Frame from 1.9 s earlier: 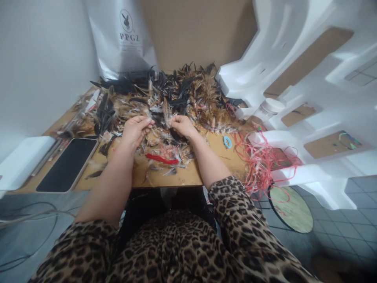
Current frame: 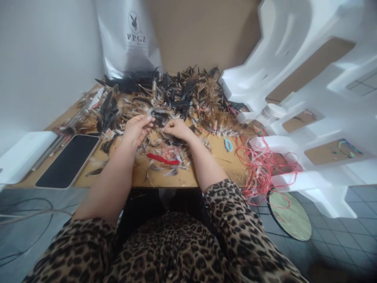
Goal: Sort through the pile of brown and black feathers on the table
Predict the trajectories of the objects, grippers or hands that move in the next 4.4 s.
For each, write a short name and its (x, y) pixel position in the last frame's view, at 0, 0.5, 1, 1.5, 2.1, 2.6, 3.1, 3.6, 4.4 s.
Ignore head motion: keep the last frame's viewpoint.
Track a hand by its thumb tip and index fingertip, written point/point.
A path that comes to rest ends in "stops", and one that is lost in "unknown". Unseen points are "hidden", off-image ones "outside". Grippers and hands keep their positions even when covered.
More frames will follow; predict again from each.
small bunch of brown feathers: (149, 112) (151, 114) (155, 116) (157, 116) (156, 116) (156, 116) (156, 115) (158, 117) (151, 113)
left hand: (153, 118)/(150, 119) (154, 120)/(152, 120) (158, 123)/(157, 123) (160, 124)/(158, 124) (158, 123)/(156, 122) (159, 123)/(156, 122) (161, 125)/(158, 123) (161, 128)/(161, 128) (156, 120)/(155, 121)
right hand: (163, 130)/(166, 132) (166, 123)/(167, 125) (164, 118)/(167, 119) (160, 118)/(164, 121) (160, 118)/(163, 121) (160, 118)/(163, 121) (158, 119)/(161, 122) (157, 121)/(162, 125) (170, 124)/(173, 128)

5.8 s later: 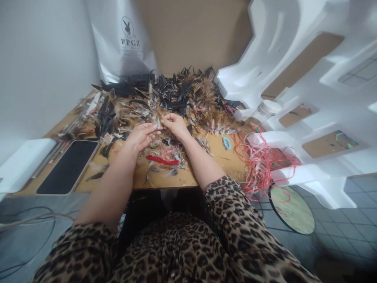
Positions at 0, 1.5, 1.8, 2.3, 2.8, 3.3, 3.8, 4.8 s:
small bunch of brown feathers: (154, 119) (156, 119) (157, 120) (146, 113) (146, 114) (140, 110) (143, 112) (137, 110)
left hand: (159, 127)/(159, 127) (158, 127)/(158, 128) (160, 128)/(160, 129) (149, 120)/(148, 121) (150, 122)/(148, 122) (144, 119)/(143, 119) (147, 120)/(146, 120) (141, 116)/(139, 118)
right hand: (160, 120)/(164, 122) (159, 120)/(163, 123) (158, 122)/(161, 125) (161, 128)/(166, 132) (165, 122)/(168, 123) (171, 125)/(171, 129) (166, 119)/(164, 118) (167, 129)/(162, 127)

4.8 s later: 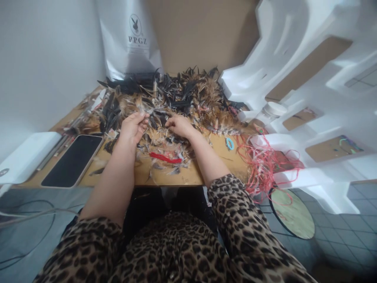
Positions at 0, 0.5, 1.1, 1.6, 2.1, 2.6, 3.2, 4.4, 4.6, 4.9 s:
small bunch of brown feathers: (142, 107) (155, 114) (159, 118) (152, 111) (159, 113) (161, 115) (155, 114) (146, 107) (146, 107) (137, 105)
slender tan feather: hidden (166, 121) (163, 123) (162, 113) hidden hidden hidden hidden hidden hidden
left hand: (146, 113)/(144, 115) (157, 123)/(156, 122) (161, 127)/(160, 126) (156, 119)/(153, 119) (161, 122)/(159, 122) (163, 126)/(162, 125) (160, 122)/(159, 123) (150, 114)/(149, 117) (150, 115)/(149, 117) (143, 111)/(142, 115)
right hand: (171, 127)/(165, 126) (170, 118)/(168, 117) (167, 119)/(164, 118) (171, 110)/(171, 116) (163, 117)/(167, 123) (162, 120)/(166, 124) (166, 118)/(168, 121) (156, 136)/(153, 134) (152, 143)/(150, 139) (154, 132)/(160, 135)

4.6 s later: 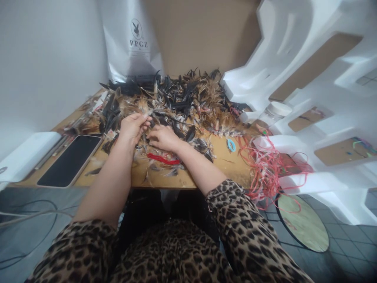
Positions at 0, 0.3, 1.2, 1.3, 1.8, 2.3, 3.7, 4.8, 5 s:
small bunch of brown feathers: (144, 108) (136, 105) (142, 108) (144, 108) (153, 113) (152, 113) (153, 112) (146, 108) (147, 108)
left hand: (148, 115)/(147, 117) (142, 112)/(140, 115) (147, 115)/(146, 117) (149, 116)/(148, 118) (155, 123)/(154, 123) (155, 123)/(153, 122) (157, 120)/(156, 121) (149, 116)/(149, 117) (150, 117)/(150, 118)
right hand: (151, 143)/(148, 140) (152, 133)/(159, 136) (161, 120)/(165, 122) (161, 119)/(166, 121) (164, 113)/(166, 117) (162, 112)/(161, 115) (157, 116)/(160, 118) (165, 135)/(166, 136) (167, 133)/(166, 135)

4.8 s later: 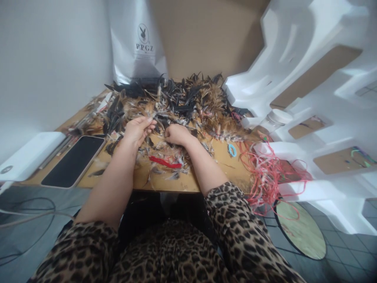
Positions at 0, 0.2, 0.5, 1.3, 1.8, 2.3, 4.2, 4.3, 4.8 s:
small bunch of brown feathers: (150, 112) (151, 112) (157, 116) (152, 113) (158, 113) (159, 115) (127, 107) (129, 107) (135, 104)
left hand: (153, 120)/(152, 120) (154, 120)/(153, 121) (158, 125)/(157, 125) (154, 121)/(153, 121) (160, 123)/(158, 123) (160, 125)/(160, 125) (130, 112)/(131, 114) (132, 112)/(132, 114) (141, 112)/(141, 116)
right hand: (168, 138)/(168, 139) (169, 136)/(168, 138) (169, 130)/(167, 130) (165, 118)/(165, 118) (161, 117)/(162, 120) (160, 119)/(161, 122) (168, 118)/(167, 119) (172, 119)/(169, 120) (178, 118)/(174, 114)

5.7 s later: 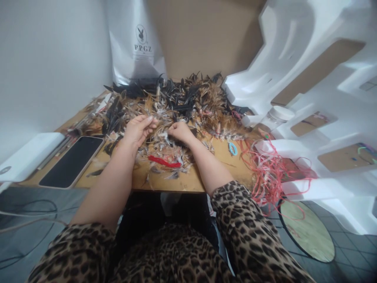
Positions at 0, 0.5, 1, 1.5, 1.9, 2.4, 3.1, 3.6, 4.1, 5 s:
small bunch of brown feathers: (150, 109) (156, 113) (157, 113) (159, 117) (161, 116) (161, 116) (162, 117) (160, 114) (161, 115) (163, 115)
downy pale brown feather: (167, 130) (166, 118) (164, 121) hidden hidden hidden hidden hidden hidden hidden
left hand: (153, 118)/(150, 121) (156, 121)/(155, 122) (158, 122)/(156, 123) (161, 125)/(159, 125) (161, 125)/(161, 125) (161, 125)/(159, 124) (162, 126)/(162, 126) (159, 122)/(159, 122) (160, 124)/(159, 124) (164, 127)/(163, 127)
right hand: (169, 132)/(169, 134) (170, 117)/(170, 119) (168, 122)/(169, 123) (162, 122)/(164, 121) (162, 122)/(166, 122) (161, 124)/(165, 124) (162, 120)/(166, 124) (164, 117)/(164, 120) (160, 120)/(161, 122) (161, 121)/(163, 122)

